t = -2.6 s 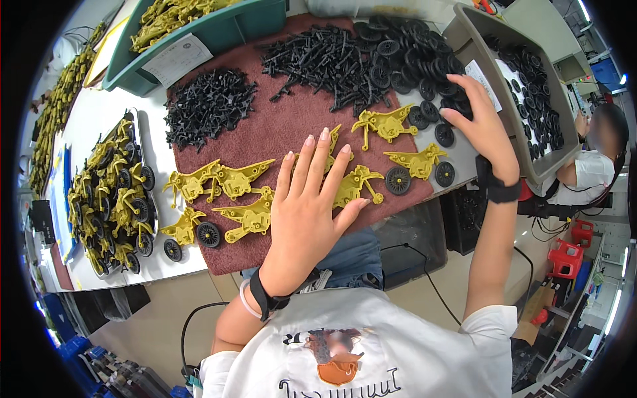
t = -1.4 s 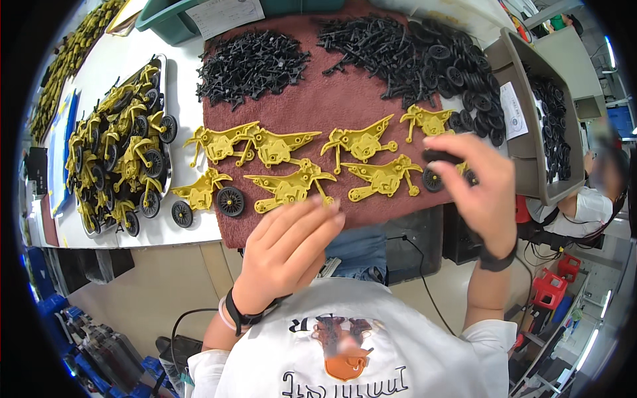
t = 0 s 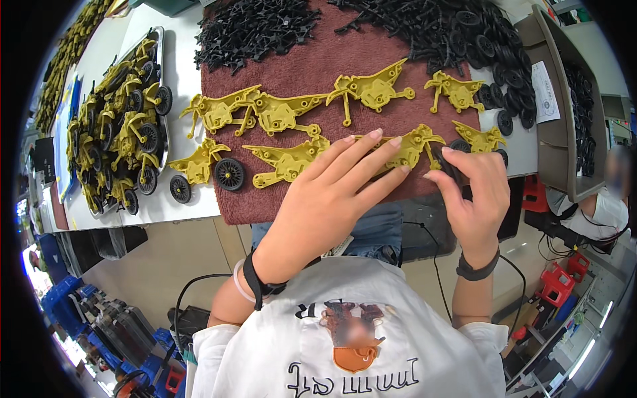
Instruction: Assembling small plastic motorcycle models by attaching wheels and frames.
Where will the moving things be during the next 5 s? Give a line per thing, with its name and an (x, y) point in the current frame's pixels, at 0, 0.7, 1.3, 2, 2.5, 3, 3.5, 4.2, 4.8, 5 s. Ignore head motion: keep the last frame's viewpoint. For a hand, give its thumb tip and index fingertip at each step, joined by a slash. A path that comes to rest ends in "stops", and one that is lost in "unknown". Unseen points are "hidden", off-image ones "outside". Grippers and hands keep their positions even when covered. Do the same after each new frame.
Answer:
left hand: (366, 188)/(403, 165) (356, 189)/(391, 169) (356, 190)/(389, 170) (356, 192)/(391, 167) (356, 191)/(390, 168) (311, 191)/(314, 156) (309, 178)/(316, 154) (305, 180)/(318, 154) (300, 179)/(311, 157) (303, 178)/(314, 158)
right hand: (434, 173)/(448, 154) (434, 188)/(433, 163) (452, 189)/(441, 168) (447, 182)/(451, 174) (442, 184)/(444, 176) (423, 183)/(428, 173) (364, 194)/(363, 187) (374, 196)/(376, 189) (525, 97)/(529, 76) (496, 118)/(492, 79)

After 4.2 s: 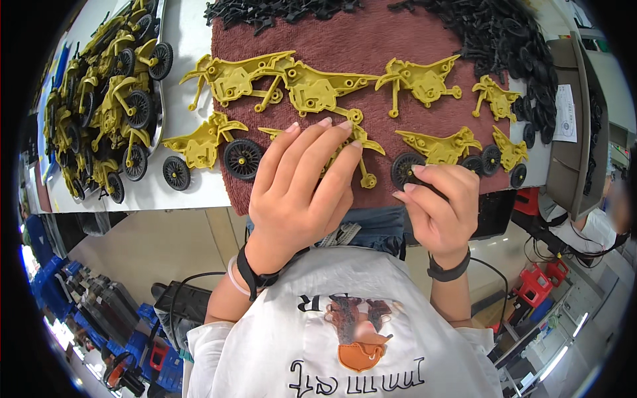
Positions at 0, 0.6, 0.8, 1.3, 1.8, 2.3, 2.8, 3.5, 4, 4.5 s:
black spoked wheel: hidden hidden hidden hidden hidden hidden hidden (270, 215) (300, 178) (301, 179)
black spoked wheel: hidden hidden hidden hidden hidden hidden hidden (371, 193) (383, 190) (384, 189)
yellow motorcycle frame half: (348, 141) (348, 141) (348, 141) (348, 141) (348, 141) (348, 141) (348, 141) (348, 141) (340, 161) (340, 159)
left hand: (331, 170)/(353, 144) (326, 168)/(344, 146) (329, 168)/(347, 148) (329, 171)/(349, 146) (334, 171)/(351, 148) (340, 176)/(351, 158) (368, 268)/(387, 254) (295, 238)/(258, 225) (317, 208)/(305, 208) (312, 204)/(308, 200)
right hand: (400, 193)/(410, 188) (554, 118)/(560, 100) (521, 130)/(526, 92) (520, 123)/(527, 98) (522, 116)/(524, 84) (561, 113)/(568, 83) (384, 267)/(361, 222) (357, 211)/(362, 174) (369, 208)/(374, 173) (369, 205)/(374, 173)

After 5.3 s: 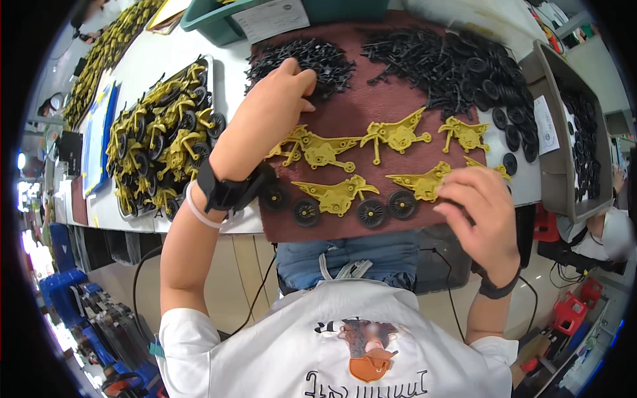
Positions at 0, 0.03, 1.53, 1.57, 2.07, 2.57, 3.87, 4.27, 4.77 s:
black plastic handlebar: hidden hidden (460, 161) (450, 167) hidden hidden (383, 188) (366, 174) (359, 180)
small black plastic kickstand: hidden hidden (218, 259) (223, 260) (294, 247) hidden hidden hidden hidden
left hand: (308, 102)/(307, 86) (306, 104)/(304, 89) (219, 260)/(218, 257) (225, 261)/(224, 257) (289, 247)/(288, 257) (342, 235)/(328, 241) (344, 232)/(331, 243) (345, 230)/(331, 244) (343, 238)/(331, 248)
right hand: (443, 209)/(446, 193) (450, 205)/(453, 189) (466, 163)/(446, 141) (459, 169)/(437, 148) (383, 204)/(381, 193) (375, 220)/(370, 203) (384, 197)/(370, 181) (371, 184)/(364, 170) (369, 186)/(359, 169)

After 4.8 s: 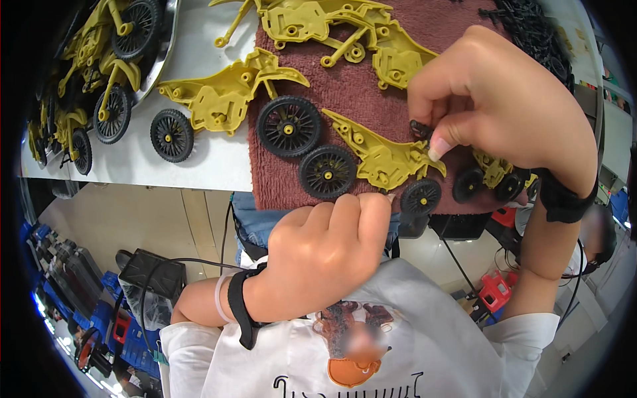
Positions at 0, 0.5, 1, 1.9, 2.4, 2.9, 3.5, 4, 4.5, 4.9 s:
yellow motorcycle frame half: (386, 161) (386, 161) (386, 161) (386, 161) (386, 161) (386, 161) (391, 167) stops
yellow motorcycle frame half: (400, 60) (400, 60) (400, 60) (400, 60) (397, 34) (515, 57) (437, 170) (402, 158) (398, 155) (395, 155)
small black plastic kickstand: hidden hidden (385, 195) (388, 191) (390, 189) (403, 229) (392, 211) (387, 203) hidden hidden
left hand: (365, 204)/(352, 223) (360, 212)/(356, 222) (363, 208)/(354, 227) (376, 208)/(368, 216) (383, 217)/(361, 222) (384, 238)/(387, 185) (360, 191)/(429, 147) (360, 187)/(398, 131) (360, 186)/(384, 134) (352, 175)/(381, 131)
right hand: (439, 147)/(438, 119) (434, 145)/(424, 130) (440, 133)/(428, 115) (439, 100)/(446, 67) (403, 73)/outside (544, 134)/(535, 8) (439, 204)/(465, 155) (416, 180)/(437, 149) (413, 167)/(434, 141) (409, 176)/(429, 145)

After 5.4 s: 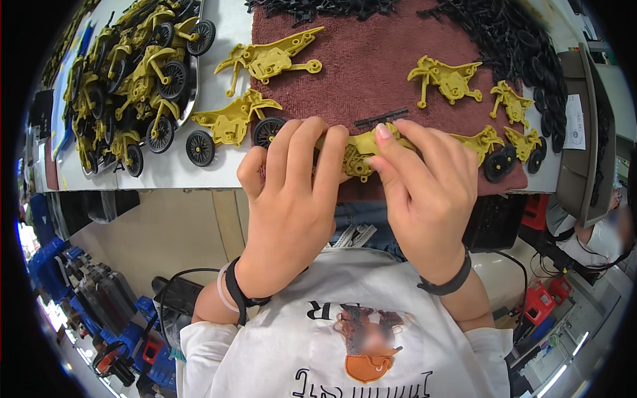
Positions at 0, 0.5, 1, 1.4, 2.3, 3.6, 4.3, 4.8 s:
yellow motorcycle frame half: (361, 164) (366, 167) (367, 168) (369, 169) (365, 170) (370, 171) (366, 196) (356, 213)
yellow motorcycle frame half: (364, 152) (368, 155) (369, 157) (371, 156) (368, 156) (373, 159) (363, 185) (356, 201)
black plastic handlebar: (382, 117) (389, 123) (387, 122) (387, 122) (385, 123) (393, 128) (414, 173) (420, 212)
left hand: (332, 174)/(334, 132) (331, 174)/(344, 131) (335, 179)/(347, 135) (338, 181)/(346, 140) (333, 179)/(344, 136) (342, 186)/(345, 142) (343, 211)/(328, 177) (352, 239)/(342, 182)
right hand: (378, 165)/(384, 133) (381, 167)/(394, 140) (381, 172)/(393, 144) (379, 166)/(390, 144) (370, 165)/(384, 139) (377, 168)/(396, 149) (386, 219)/(447, 135) (385, 251)/(392, 176)

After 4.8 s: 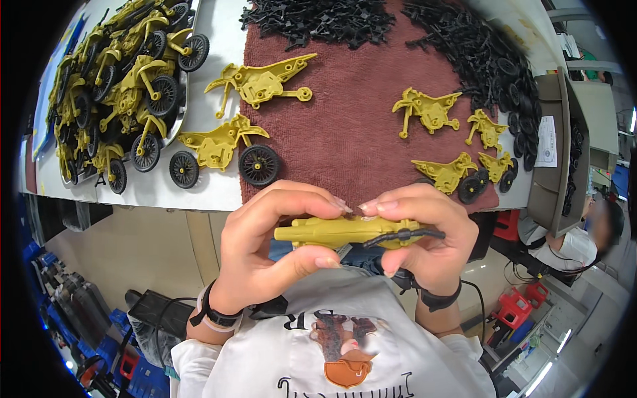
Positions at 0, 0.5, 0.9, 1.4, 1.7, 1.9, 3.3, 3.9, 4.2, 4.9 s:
black spoked wheel: hidden hidden (345, 172) (410, 244) (401, 261) (386, 253) hidden hidden hidden hidden
black spoked wheel: hidden hidden (372, 231) (315, 229) (328, 237) hidden hidden hidden hidden hidden
yellow motorcycle frame half: (343, 237) (338, 243) (398, 193) (384, 228) (376, 233) (383, 232) (60, 95) (79, 83) (79, 78) (102, 58)
yellow motorcycle frame half: (343, 226) (338, 232) (410, 186) (383, 217) (374, 219) (382, 221) (60, 85) (78, 76) (78, 72) (100, 53)
black plastic handlebar: (403, 235) (395, 254) (446, 204) (344, 236) (337, 241) hidden hidden (88, 45) (92, 44) (102, 39)
left hand: (341, 262)/(330, 208) (337, 269)/(327, 216) (358, 252)/(343, 203) (345, 245)/(335, 219) (340, 243)/(343, 220) (342, 240)/(353, 219) unknown
right hand: (372, 271)/(378, 203) (359, 283)/(382, 223) (406, 250)/(426, 186) (360, 258)/(373, 208) (380, 287)/(394, 219) (382, 297)/(399, 214) (399, 240)/(399, 203) (360, 235)/(353, 227) (340, 240)/(331, 235) (321, 229)/(308, 223)

